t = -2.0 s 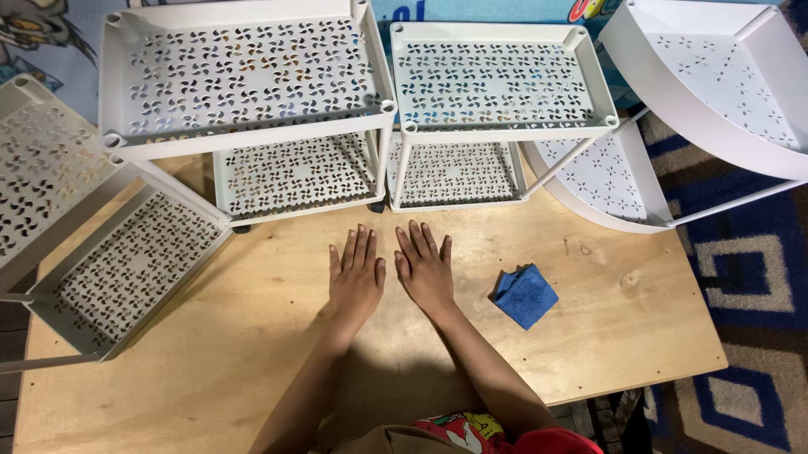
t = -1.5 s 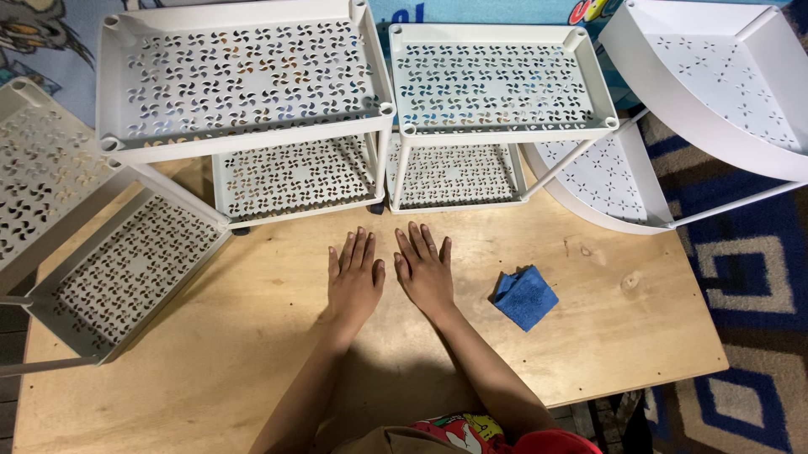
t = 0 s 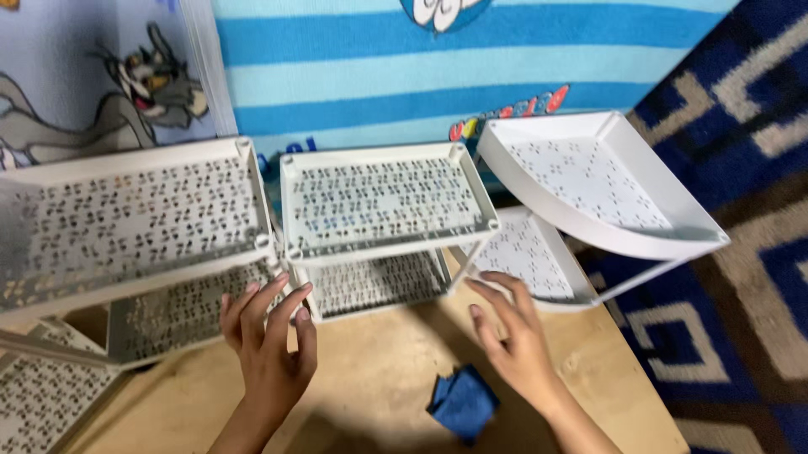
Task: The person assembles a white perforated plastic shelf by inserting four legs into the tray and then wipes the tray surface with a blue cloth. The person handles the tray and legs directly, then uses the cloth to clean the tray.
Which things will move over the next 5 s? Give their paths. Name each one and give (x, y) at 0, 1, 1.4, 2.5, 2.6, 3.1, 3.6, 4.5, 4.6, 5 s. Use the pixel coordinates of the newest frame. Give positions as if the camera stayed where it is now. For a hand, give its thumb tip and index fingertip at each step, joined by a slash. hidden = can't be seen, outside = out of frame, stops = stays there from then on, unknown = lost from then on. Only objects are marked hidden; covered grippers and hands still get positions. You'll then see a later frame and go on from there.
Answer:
white perforated tray: (383, 202) (396, 205) (416, 227) (383, 355) (371, 370) (278, 406) (255, 389) (241, 381) (241, 381) (259, 376)
white perforated shelf base with legs: (376, 284) (389, 285) (402, 318) (386, 436) (379, 448) outside outside outside outside (344, 430)
white plastic tube leg: (465, 267) (460, 269) (488, 301) hidden hidden hidden (390, 438) (381, 428) (380, 428) (384, 422)
left hand: (301, 312)/(306, 291) (332, 279)/(335, 265) (332, 303)/(347, 287) outside outside outside outside outside outside outside/(176, 448)
right hand: (476, 312)/(472, 284) (474, 246)/(470, 233) (502, 278)/(502, 265) (515, 433)/(518, 422) (499, 448)/(504, 437) outside (383, 448)/(374, 434) outside outside outside

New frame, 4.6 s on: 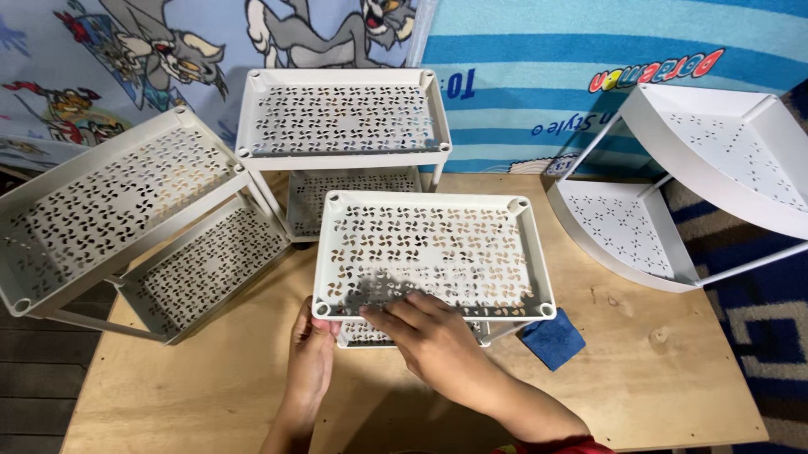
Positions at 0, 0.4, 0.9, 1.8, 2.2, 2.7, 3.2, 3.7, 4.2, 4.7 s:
white perforated tray: (432, 256) (442, 256) (441, 254) (449, 254) (443, 252) (451, 259) (446, 270) (446, 276) (431, 291) (423, 285)
white perforated shelf base with legs: (369, 334) (455, 331) (454, 326) hidden hidden hidden hidden hidden hidden hidden
left hand: (322, 313)/(330, 311) (343, 325)/(347, 308) (350, 330)/(354, 333) (354, 337)/(363, 320) (335, 336)/(325, 300) (481, 364)/(498, 330) (537, 342)/(561, 317) (540, 353)/(567, 324) (550, 360)/(570, 322) (299, 291)/(308, 285)
right hand: (401, 341)/(366, 310) (364, 343)/(324, 310) (371, 340)/(328, 306) (378, 340)/(334, 299) (404, 335)/(399, 310) (584, 326)/(598, 303) (568, 334)/(564, 298) (561, 347)/(561, 316) (558, 348)/(563, 318) (590, 289)/(583, 281)

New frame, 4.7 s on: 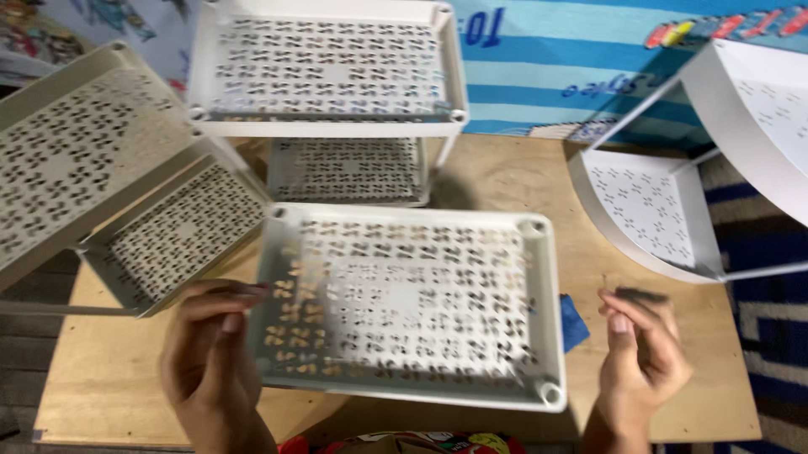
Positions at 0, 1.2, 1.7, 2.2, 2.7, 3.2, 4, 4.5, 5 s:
white perforated tray: (407, 304) (433, 272) (440, 276) (435, 278) (430, 268) (413, 274) (411, 262) (440, 264) (521, 290)
left hand: (244, 313)/(256, 304) (288, 209)/(306, 193) (312, 199)/(320, 215) (318, 208)/(326, 202) (317, 264)/(299, 180) (288, 258)/(257, 180) (276, 262)/(250, 185) (300, 270)/(263, 191) (358, 349)/(320, 251)
right hand: (614, 312)/(606, 302) (462, 205)/(445, 187) (464, 207)/(450, 188) (468, 206)/(454, 180) (571, 212)/(568, 188) (527, 235)/(520, 202) (540, 207)/(530, 188) (583, 243)/(591, 194) (689, 308)/(715, 255)

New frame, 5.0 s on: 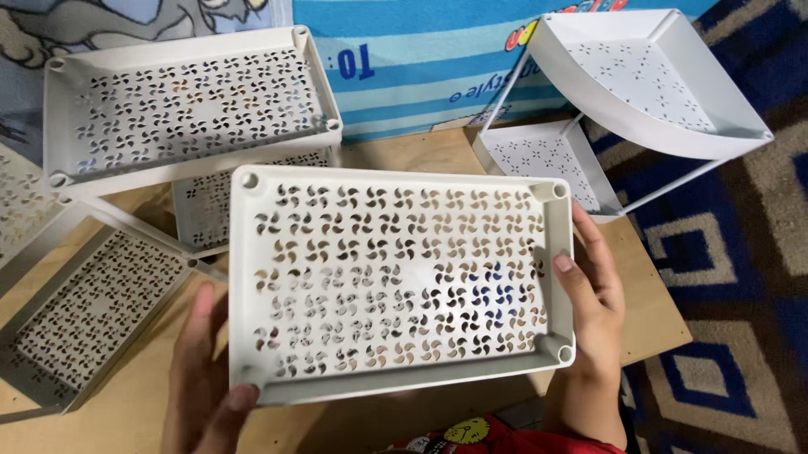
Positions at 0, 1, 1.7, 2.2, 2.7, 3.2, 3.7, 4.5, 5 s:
white perforated tray: (401, 282) (580, 319) (515, 258) (458, 239) (449, 228) (451, 238) stops
left hand: (248, 377)/(204, 293) (479, 288)/(451, 236) (525, 333)/(478, 285) (454, 327)/(422, 279) (472, 295)/(421, 247) (469, 314)/(418, 267) (462, 313)/(416, 268) (406, 368)/(405, 353) (438, 374)/(436, 364)
right hand: (555, 261)/(568, 209) (681, 329)/(679, 308) (582, 283)/(579, 269) (518, 251)/(515, 242) (500, 245)/(499, 235) (505, 261)/(504, 247) (500, 265)/(500, 247) (443, 322)/(429, 281) (483, 322)/(480, 303)

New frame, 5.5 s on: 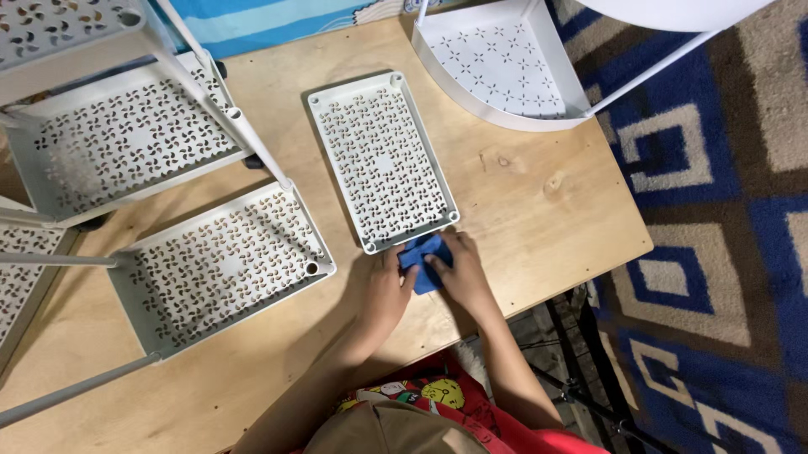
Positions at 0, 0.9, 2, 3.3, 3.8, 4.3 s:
white plastic tube leg: (317, 267) (317, 267) (317, 267) (359, 258) (359, 270) (358, 269)
blue cloth: (425, 262) (422, 264) (415, 281) stops
left hand: (417, 266)/(403, 242) (389, 256)/(397, 234) (294, 330)/(302, 314) (320, 301)/(319, 291) (316, 297)/(315, 292) (321, 303)/(320, 295)
right hand: (430, 257)/(436, 231) (430, 257)/(424, 231) (322, 310)/(322, 263) (316, 267)/(321, 281) (313, 267)/(315, 277) (309, 279)/(314, 291)

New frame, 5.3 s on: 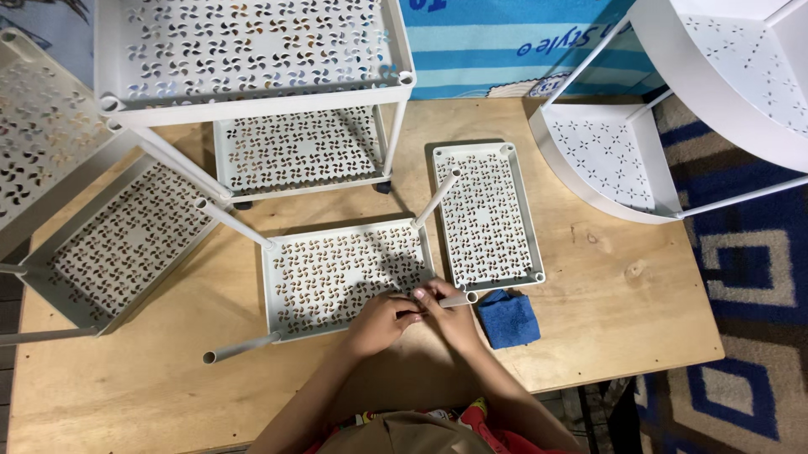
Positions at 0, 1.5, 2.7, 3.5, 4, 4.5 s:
white plastic tube leg: (453, 301) (469, 219) (447, 195) stops
left hand: (417, 319)/(419, 313) (466, 290)/(467, 285) (440, 279)/(402, 224) (440, 283)/(405, 229) stops
right hand: (420, 294)/(415, 298) (471, 248)/(477, 247) (416, 214)/(410, 215) (419, 207)/(411, 225) (408, 216)/(408, 236) (410, 216)/(405, 221)

